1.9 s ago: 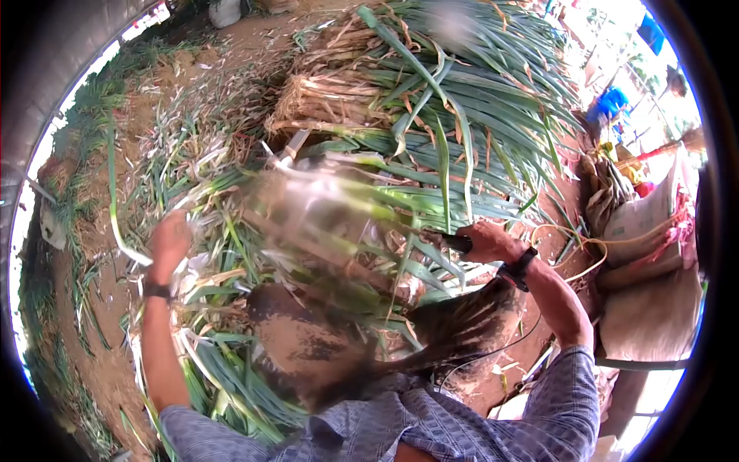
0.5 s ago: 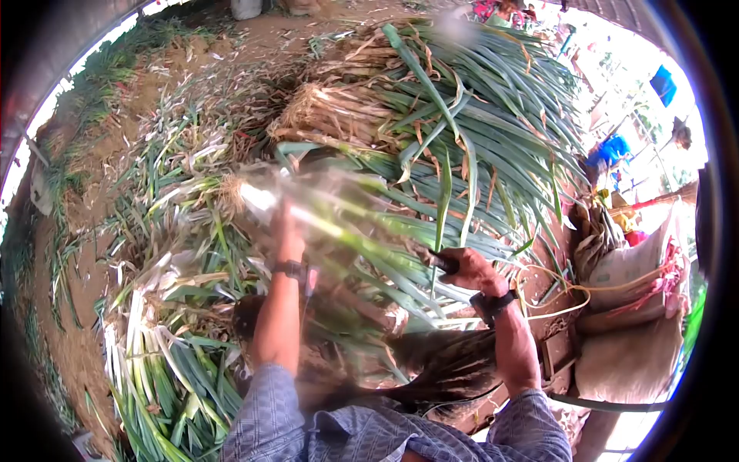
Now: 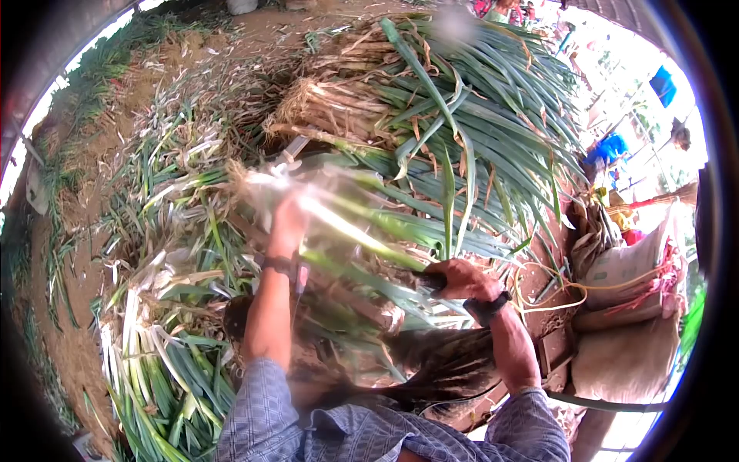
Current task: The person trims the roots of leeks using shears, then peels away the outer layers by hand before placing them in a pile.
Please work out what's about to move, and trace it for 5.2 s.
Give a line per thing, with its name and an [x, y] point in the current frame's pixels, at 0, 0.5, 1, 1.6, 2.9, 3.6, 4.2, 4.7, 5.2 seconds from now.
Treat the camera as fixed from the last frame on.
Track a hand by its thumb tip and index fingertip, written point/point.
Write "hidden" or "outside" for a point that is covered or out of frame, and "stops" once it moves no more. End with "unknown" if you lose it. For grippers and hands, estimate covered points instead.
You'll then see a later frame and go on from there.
black-handled shears: [427, 278] [416, 249] [405, 257] [396, 239] [395, 230] [431, 305] [454, 271] [435, 218] [426, 185]
bunch of leeks: [352, 231] [375, 245] [372, 234] [377, 256] [354, 241] [307, 249] [108, 193] [59, 297] [142, 370]
left hand: [288, 191]/[302, 188] [359, 223]/[368, 222] [353, 219]/[352, 222] [343, 215]/[348, 223] [301, 196]/[325, 190] [234, 181]/[251, 190] [19, 164]/[21, 164] [75, 324]/[73, 323] [169, 310]/[174, 307]
right hand: [435, 295]/[424, 275] [416, 264]/[414, 241] [406, 267]/[403, 245] [394, 256]/[396, 234] [395, 242]/[391, 216] [437, 309]/[431, 290] [458, 284]/[458, 266] [437, 223]/[442, 212] [432, 208]/[447, 171]

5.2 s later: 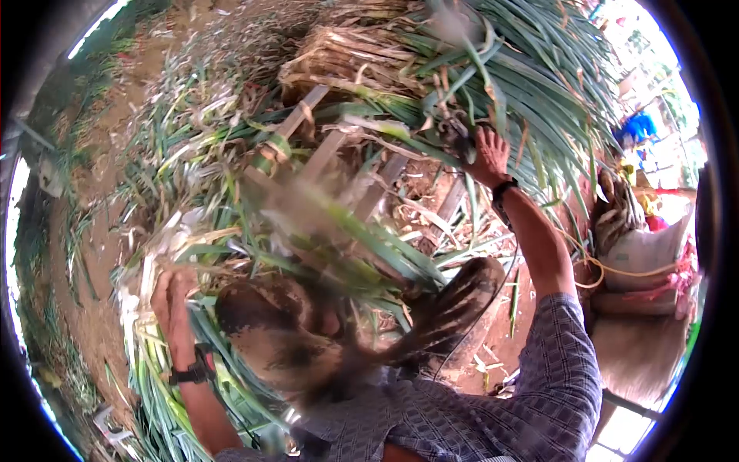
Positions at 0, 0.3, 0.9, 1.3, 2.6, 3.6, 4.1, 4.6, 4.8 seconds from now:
handful of leek leaves and peelings: hidden hidden hidden [330, 254] [153, 107] hidden hidden hidden hidden
left hand: [177, 275]/[183, 270] [357, 296]/[362, 294] [401, 321]/[402, 322] [347, 275]/[340, 268] [122, 41]/[119, 49] [237, 320]/[227, 304] [226, 342]/[213, 332] [216, 332]/[202, 316] [209, 332]/[197, 318]
right hand: [462, 162]/[478, 124] [487, 195]/[510, 162] [504, 283]/[504, 279] [491, 272]/[491, 252] [468, 279]/[471, 263] [348, 321]/[350, 301] [334, 358]/[336, 349] [313, 349]/[318, 340] [299, 349]/[303, 343]

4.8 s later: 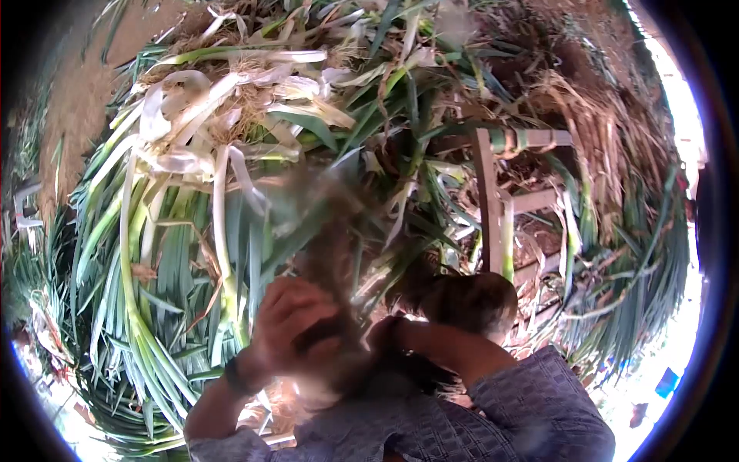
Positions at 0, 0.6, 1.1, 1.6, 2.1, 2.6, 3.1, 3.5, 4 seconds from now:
left hand: [336, 338]/[331, 309] [308, 370]/[282, 348] [310, 387]/[288, 364] [278, 384]/[259, 356] [257, 368]/[232, 346] [241, 407]/[222, 391] [237, 422]/[239, 423] [233, 406]/[233, 406] outside
right hand: [336, 324]/[342, 318] [360, 330]/[365, 323] [414, 396]/[419, 384] [392, 389]/[380, 376] [336, 344]/[322, 332] [313, 283]/[303, 265] [336, 279]/[327, 262] [337, 258]/[325, 236] [278, 301]/[272, 285]

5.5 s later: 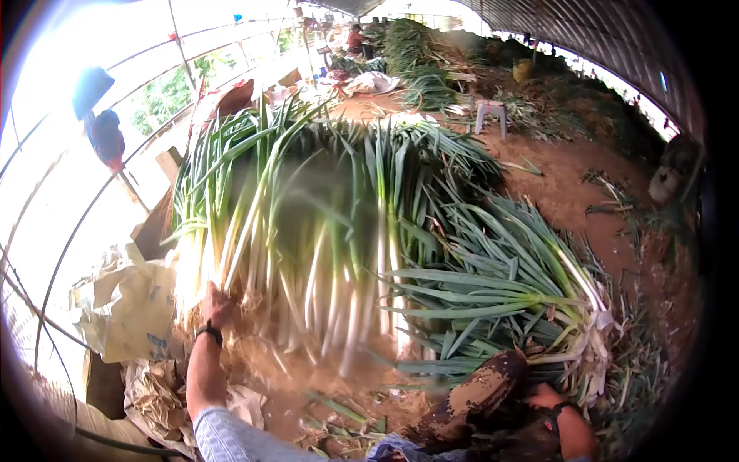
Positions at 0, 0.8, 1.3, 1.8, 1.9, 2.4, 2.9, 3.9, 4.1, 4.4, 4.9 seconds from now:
bunch of leeks: [522, 297] [522, 297] [522, 297] [526, 306] [520, 318] [546, 319] [589, 317] [573, 342] [570, 344] [548, 341] [566, 337]
left hand: [237, 297]/[214, 285] [502, 392]/[503, 372] [586, 347]/[588, 346] [581, 323]/[581, 327] [578, 322]/[577, 326] [582, 324]/[571, 325] [585, 357]/[580, 358] [579, 347]/[579, 348] [578, 349]/[575, 350] [557, 352]/[557, 346] [568, 352]/[565, 350]
right hand: [525, 403]/[525, 402] [563, 411]/[562, 407] [607, 344]/[610, 336] [573, 317]/[575, 313] [572, 331]/[575, 329] [581, 361]/[587, 355] [578, 359]/[571, 362] [570, 379]/[586, 366] [562, 394]/[560, 400] [599, 425]/[603, 422] [546, 384]/[549, 381]

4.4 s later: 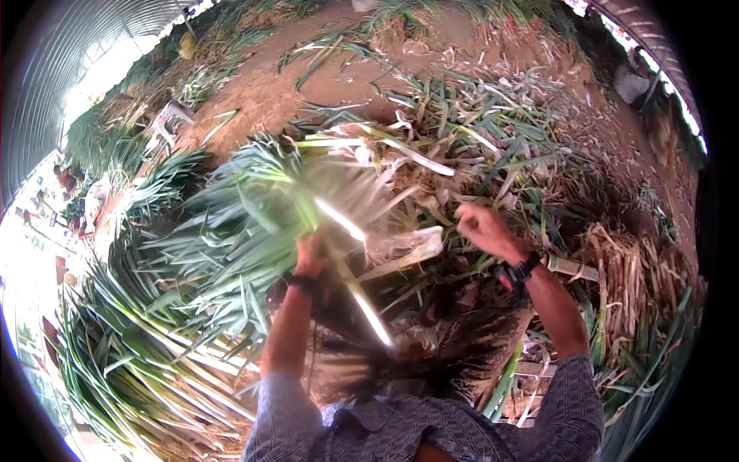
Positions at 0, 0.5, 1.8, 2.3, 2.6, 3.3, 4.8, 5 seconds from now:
bunch of leeks: [323, 231] [307, 224] [314, 241] [311, 231] [314, 234] [320, 254] [301, 245] [298, 244]
left hand: [329, 235]/[328, 229] [325, 231]/[326, 231] [327, 244]/[338, 246] [319, 234]/[331, 239] [329, 249]/[340, 247] [336, 247]/[341, 248] [315, 245]/[323, 244] [314, 240]/[319, 244]
right hand: [458, 227]/[459, 218] [349, 270]/[351, 262] [361, 322]/[361, 317] [532, 251]/[535, 223] [363, 220]/[370, 194] [380, 323]/[385, 319] [368, 224]/[368, 216] [336, 224]/[344, 208]

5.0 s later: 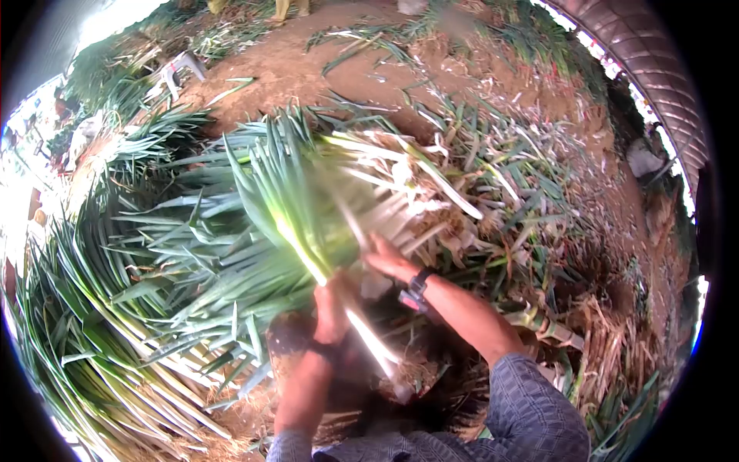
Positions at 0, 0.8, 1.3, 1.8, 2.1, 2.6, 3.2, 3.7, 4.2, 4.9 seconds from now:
bunch of leeks: [318, 271] [321, 263] [317, 253] [357, 314] [365, 305] [379, 296] [341, 310] [87, 369] [102, 386] hidden
left hand: [339, 272]/[344, 277] [340, 262]/[343, 262] [341, 257]/[341, 256] [362, 325]/[373, 317] [384, 332]/[395, 324] [384, 312]/[398, 310] [346, 387]/[331, 355] [109, 382]/[105, 380] [136, 405]/[122, 404] [404, 303]/[408, 295]
right hand: [361, 252]/[370, 234] [387, 335]/[398, 328] [477, 393]/[475, 366] [391, 409]/[378, 385] [402, 374]/[408, 352] [425, 404]/[414, 386] [345, 320]/[334, 280] [300, 372]/[290, 325] [356, 323]/[353, 296] [407, 215]/[393, 205]

